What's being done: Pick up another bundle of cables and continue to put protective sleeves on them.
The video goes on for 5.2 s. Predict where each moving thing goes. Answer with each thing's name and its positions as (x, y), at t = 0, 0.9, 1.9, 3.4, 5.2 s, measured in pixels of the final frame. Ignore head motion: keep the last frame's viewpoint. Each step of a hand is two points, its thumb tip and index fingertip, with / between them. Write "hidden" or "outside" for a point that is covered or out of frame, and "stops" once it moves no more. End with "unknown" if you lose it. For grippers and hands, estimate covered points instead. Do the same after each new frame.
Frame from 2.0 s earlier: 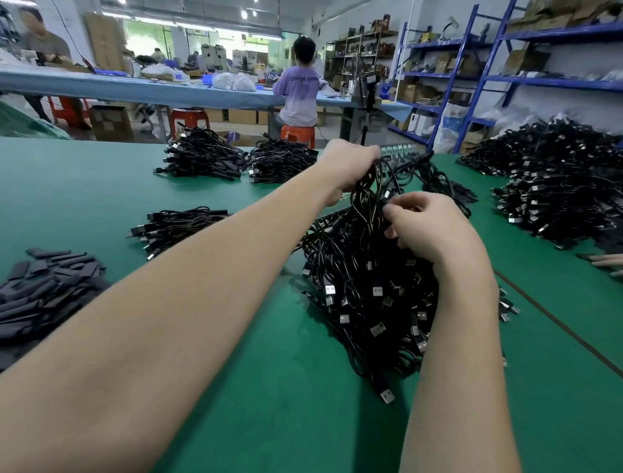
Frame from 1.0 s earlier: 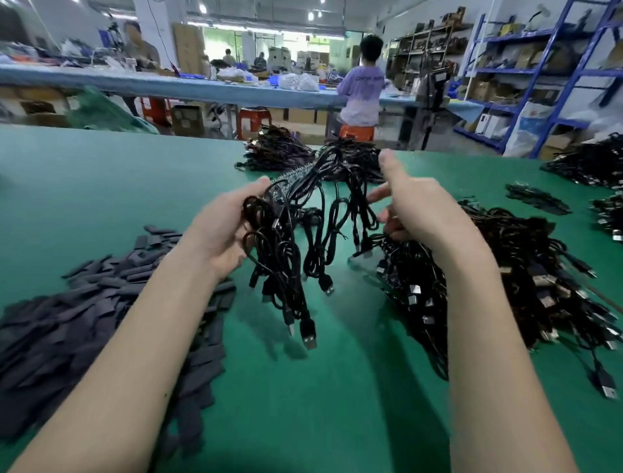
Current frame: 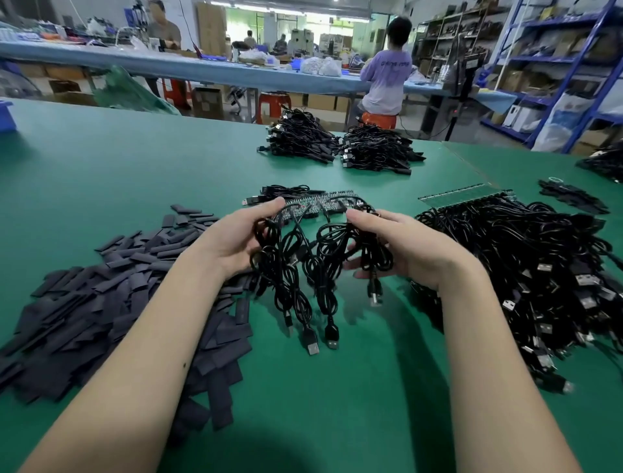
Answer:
bundle of black USB cables on a circuit board strip: (311, 249) (317, 281) (303, 290) (297, 308) (297, 308)
coiled black USB cable: hidden hidden (372, 285) (310, 259) (334, 265)
left hand: (289, 204)/(287, 214) (346, 219)/(346, 225) (344, 217)/(347, 224) (319, 240)/(315, 236) (325, 235)/(327, 229)
right hand: (339, 217)/(344, 228) (346, 240)/(354, 239) (353, 215)/(344, 219) (336, 208)/(337, 215) (265, 212)/(273, 210)

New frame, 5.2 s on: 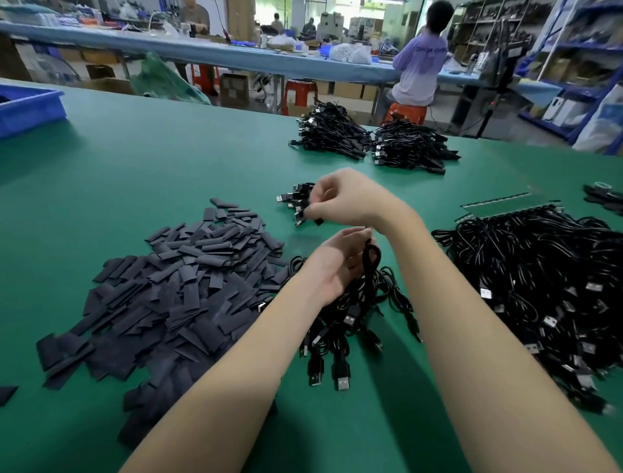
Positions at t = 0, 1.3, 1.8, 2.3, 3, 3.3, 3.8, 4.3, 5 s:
bundle of black USB cables on a circuit board strip: (336, 317) (336, 317) (336, 317) (336, 317) (336, 317) (336, 317) (336, 317) (336, 317) (337, 304)
coiled black USB cable: (370, 268) (364, 268) (366, 265) (370, 260) (370, 260) (370, 260) (374, 232) (341, 198) hidden
dark gray protective sleeve: (315, 216) (387, 218) (397, 214) (388, 212) (387, 210) (385, 211) (400, 207) (370, 204) hidden
left hand: (361, 238)/(365, 233) (376, 236)/(381, 235) (381, 234)/(376, 229) (384, 233)/(376, 228) (383, 234)/(375, 228) (381, 233)/(373, 226) (383, 243)/(374, 229) (335, 190)/(333, 186) (361, 242)/(357, 247)
right hand: (307, 214)/(315, 212) (380, 219)/(378, 212) (391, 210)/(389, 209) (386, 211)/(394, 198) (382, 212)/(389, 201) (381, 211)/(386, 203) (416, 200)/(420, 199) (380, 228)/(378, 234) (376, 236)/(377, 248)

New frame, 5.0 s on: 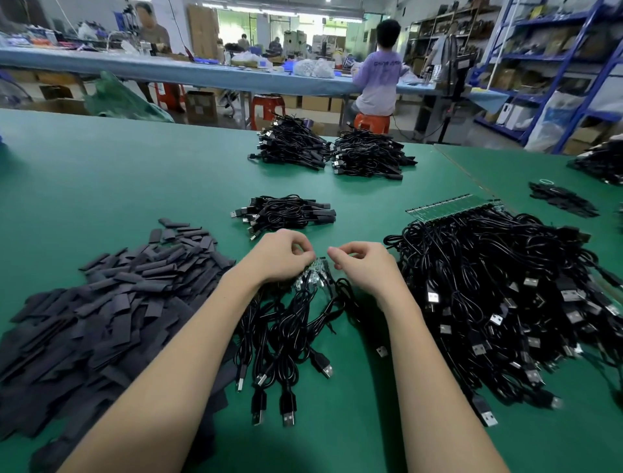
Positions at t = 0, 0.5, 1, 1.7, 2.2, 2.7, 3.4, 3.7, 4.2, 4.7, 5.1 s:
bundle of black USB cables on a circuit board strip: (284, 322) (285, 318) (283, 320) (282, 338) stops
coiled black USB cable: (352, 307) (355, 296) (351, 289) (336, 281) (333, 280) (330, 280) (321, 276) (320, 276) (318, 276) (311, 276) (310, 273)
dark gray protective sleeve: hidden hidden hidden hidden hidden (311, 209) (349, 210) (345, 212) (345, 220) (354, 213) (340, 217)
left hand: (315, 253)/(312, 259) (325, 237)/(323, 247) (322, 238)/(324, 244) (331, 249)/(325, 245) unknown
right hand: (329, 246)/(332, 258) (323, 236)/(322, 245) (329, 231)/(323, 241) (322, 186)/(341, 191) (237, 287)/(219, 291) (311, 213)/(316, 213) (348, 209)/(346, 203) (345, 213)/(343, 203) (345, 216)/(342, 214) (351, 209)/(345, 218) (337, 215)/(334, 216)

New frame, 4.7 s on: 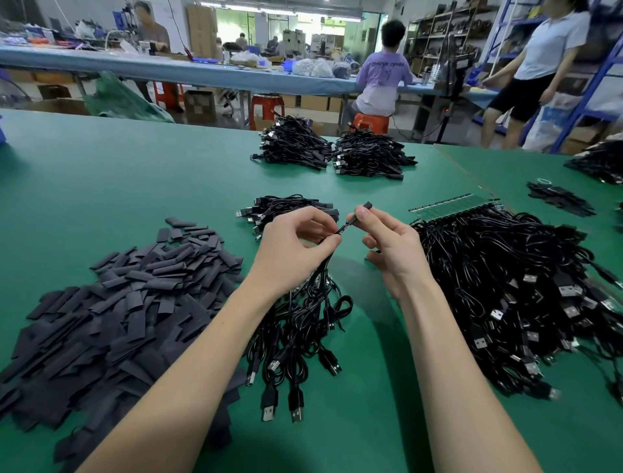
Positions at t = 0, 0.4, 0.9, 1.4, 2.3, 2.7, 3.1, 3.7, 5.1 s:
bundle of black USB cables on a circuit board strip: (294, 330) (294, 330) (294, 330) (294, 330) (294, 330) (294, 330) (292, 321) (294, 322) (291, 350)
coiled black USB cable: (319, 273) (318, 271) (323, 273) (323, 271) (297, 208) hidden hidden hidden hidden
coiled black USB cable: hidden hidden hidden hidden (335, 312) (335, 312) (337, 312) (343, 319) (349, 299)
dark gray protective sleeve: (359, 213) (345, 216) (343, 223) (337, 227) (325, 213) hidden hidden hidden hidden
left hand: (337, 238)/(337, 232) (334, 235)/(335, 230) (334, 242)/(328, 239) (333, 242)/(324, 234) (293, 223)/(305, 219) (301, 252)/(303, 254) (318, 245)/(315, 254) (332, 245)/(332, 253) (334, 264)/(339, 250)
right hand: (356, 209)/(351, 218) (343, 215)/(340, 216) (343, 218)/(347, 207) (337, 220)/(342, 211) (332, 250)/(331, 259) (332, 271)/(340, 275) (325, 263)/(339, 265) (333, 241)/(331, 250) (272, 223)/(272, 226)

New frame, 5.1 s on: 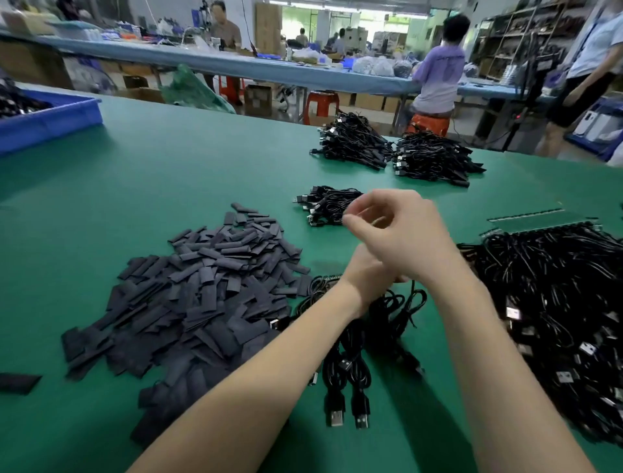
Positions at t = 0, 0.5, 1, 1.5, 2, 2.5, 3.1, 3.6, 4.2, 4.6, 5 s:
coiled black USB cable: (409, 304) (409, 308) (409, 312) (413, 317) (415, 317) (410, 314) (401, 299) (401, 292) stops
dark gray protective sleeve: hidden hidden (408, 206) (451, 207) (443, 215) (434, 225) (428, 222) (434, 220) (435, 221) (428, 226) (419, 227)
right hand: (344, 217)/(345, 220) (288, 266)/(289, 252) (402, 208)/(416, 212) (444, 209)/(434, 207) (438, 221)/(430, 214) (429, 229)/(418, 228) (419, 217)/(419, 222) (428, 220)/(419, 221) (428, 220)/(421, 216) (424, 224)/(414, 224) (412, 225)/(419, 217)

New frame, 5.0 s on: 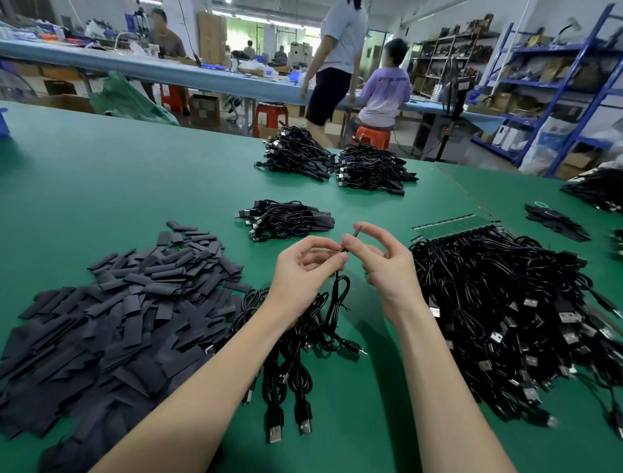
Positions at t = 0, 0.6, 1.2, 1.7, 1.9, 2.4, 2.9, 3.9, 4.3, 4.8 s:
bundle of black USB cables on a circuit board strip: (292, 349) (292, 349) (292, 349) (292, 349) (292, 349) (292, 349) (292, 349) (287, 341) (292, 331) (294, 336)
coiled black USB cable: (336, 299) (340, 299) (341, 299) (340, 298) (342, 298) (356, 235) (326, 220) (297, 233) stops
dark gray protective sleeve: (352, 238) (347, 238) (350, 240) (350, 240) (353, 239) (330, 181) (323, 171) (340, 244) stops
left hand: (345, 260)/(340, 251) (344, 260)/(337, 257) (347, 261)/(339, 257) (344, 258)/(336, 257) (348, 258)/(341, 256) (361, 239)/(356, 233) (324, 227)/(321, 219) (297, 266)/(290, 268) (320, 259)/(316, 261) (326, 259)/(329, 262)
right hand: (346, 236)/(352, 228) (340, 240)/(346, 223) (348, 237)/(350, 226) (347, 236)/(351, 224) (349, 237)/(353, 224) (371, 212)/(374, 216) (336, 317)/(345, 315) (312, 281)/(320, 288) (323, 251)/(323, 255) (327, 252)/(323, 260)

